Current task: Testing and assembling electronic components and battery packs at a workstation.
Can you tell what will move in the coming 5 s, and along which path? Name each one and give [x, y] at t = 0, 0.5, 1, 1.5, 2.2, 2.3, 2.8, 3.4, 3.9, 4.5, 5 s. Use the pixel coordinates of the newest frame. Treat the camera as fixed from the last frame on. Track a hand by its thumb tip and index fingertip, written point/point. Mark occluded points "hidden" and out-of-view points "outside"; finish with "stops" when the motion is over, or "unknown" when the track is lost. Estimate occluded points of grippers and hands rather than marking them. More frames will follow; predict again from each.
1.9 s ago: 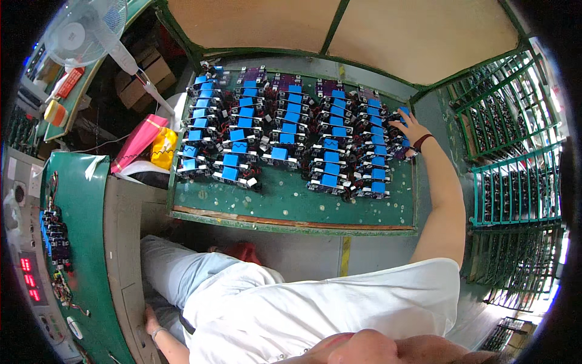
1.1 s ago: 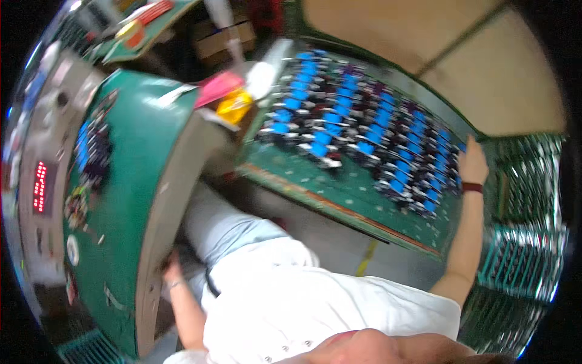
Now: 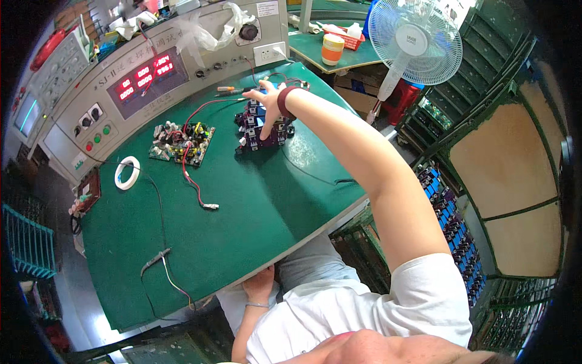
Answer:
stack of purple circuit boards with blue tops: [264, 126] [260, 127] [255, 113] [459, 133] [470, 325] [457, 328] [452, 314] [449, 318] [456, 314] [460, 302] [460, 302]
left hand: [270, 261]/[256, 253] [266, 262]/[254, 251] [235, 263]/[234, 249] [219, 251]/[229, 238] [208, 232]/[217, 223] [204, 229]/[213, 222] [200, 227]/[210, 220] [200, 234]/[208, 225] [200, 234]/[209, 225] [198, 235]/[208, 227] [190, 243]/[199, 234]
right hand: [266, 141]/[245, 94] [267, 146]/[243, 108] [257, 138]/[238, 105] [426, 162]/[474, 143] [460, 342]/[474, 323] [451, 345]/[462, 326] [445, 332]/[454, 310] [445, 325]/[452, 333] [450, 319]/[446, 320] [474, 293]/[479, 291] [477, 274]/[481, 271]

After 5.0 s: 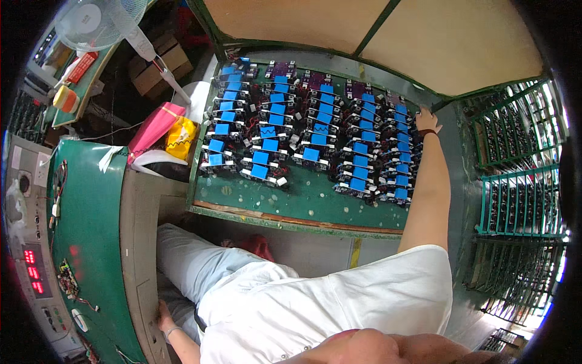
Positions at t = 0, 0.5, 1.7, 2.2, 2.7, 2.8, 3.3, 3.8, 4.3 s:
left hand: [149, 312]/[148, 300] [147, 317]/[147, 307] [198, 360]/[196, 351] outside outside outside outside outside outside
right hand: [417, 115]/[421, 107] [409, 105]/[409, 101] [140, 325]/[138, 322] [131, 320]/[133, 310] [126, 320]/[125, 311] [124, 318]/[123, 309] [119, 309]/[120, 301] [124, 314]/[124, 306] [139, 330]/[138, 327]

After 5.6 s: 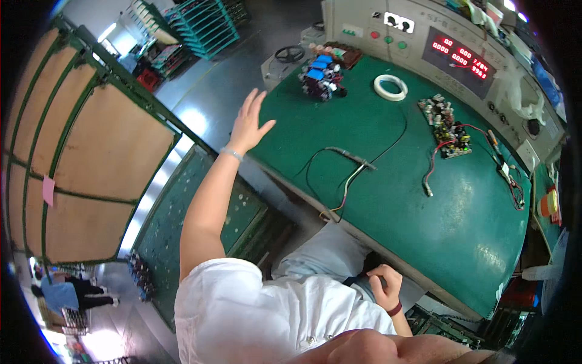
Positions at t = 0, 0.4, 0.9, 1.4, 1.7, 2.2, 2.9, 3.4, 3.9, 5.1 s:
stack of purple circuit boards with blue tops: [144, 284] [144, 284] [144, 284] [144, 282] [144, 282] [145, 283] [154, 250] [269, 119] [300, 111] [293, 115]
left hand: [271, 122]/[262, 93] [185, 223]/[168, 216] [153, 297]/[142, 288] [150, 296]/[143, 270] [152, 298]/[149, 274] [157, 300]/[151, 279] [161, 273]/[158, 248] [240, 141]/[271, 122] [274, 128]/[317, 100] [146, 277]/[136, 271]
right hand: [371, 278]/[370, 277] [417, 272]/[413, 261] [450, 245]/[444, 239] [456, 247]/[451, 240] [455, 249]/[450, 242] [453, 251]/[449, 243] [431, 259]/[426, 246] [420, 265]/[418, 251] [417, 268]/[417, 257] [456, 251]/[451, 243]

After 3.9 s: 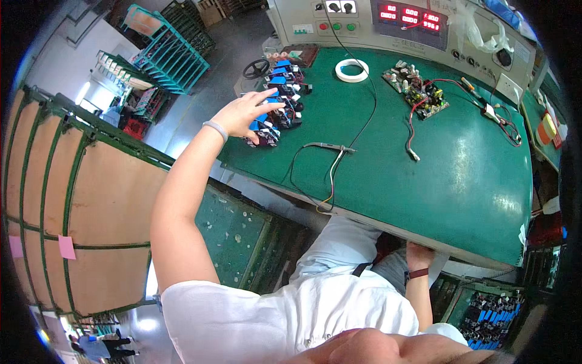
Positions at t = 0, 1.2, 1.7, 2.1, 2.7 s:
small stack of purple circuit boards with blue tops: hidden [165, 303] [166, 301] [167, 304] [190, 221]
left hand: [253, 142]/[284, 105] [177, 312]/[167, 309] [172, 310]/[160, 301] [175, 315]/[166, 310] [183, 234]/[179, 217]
right hand: [434, 237]/[431, 226] [469, 209]/[463, 203] [473, 211]/[466, 204] [474, 211]/[467, 202] [446, 230]/[441, 219]

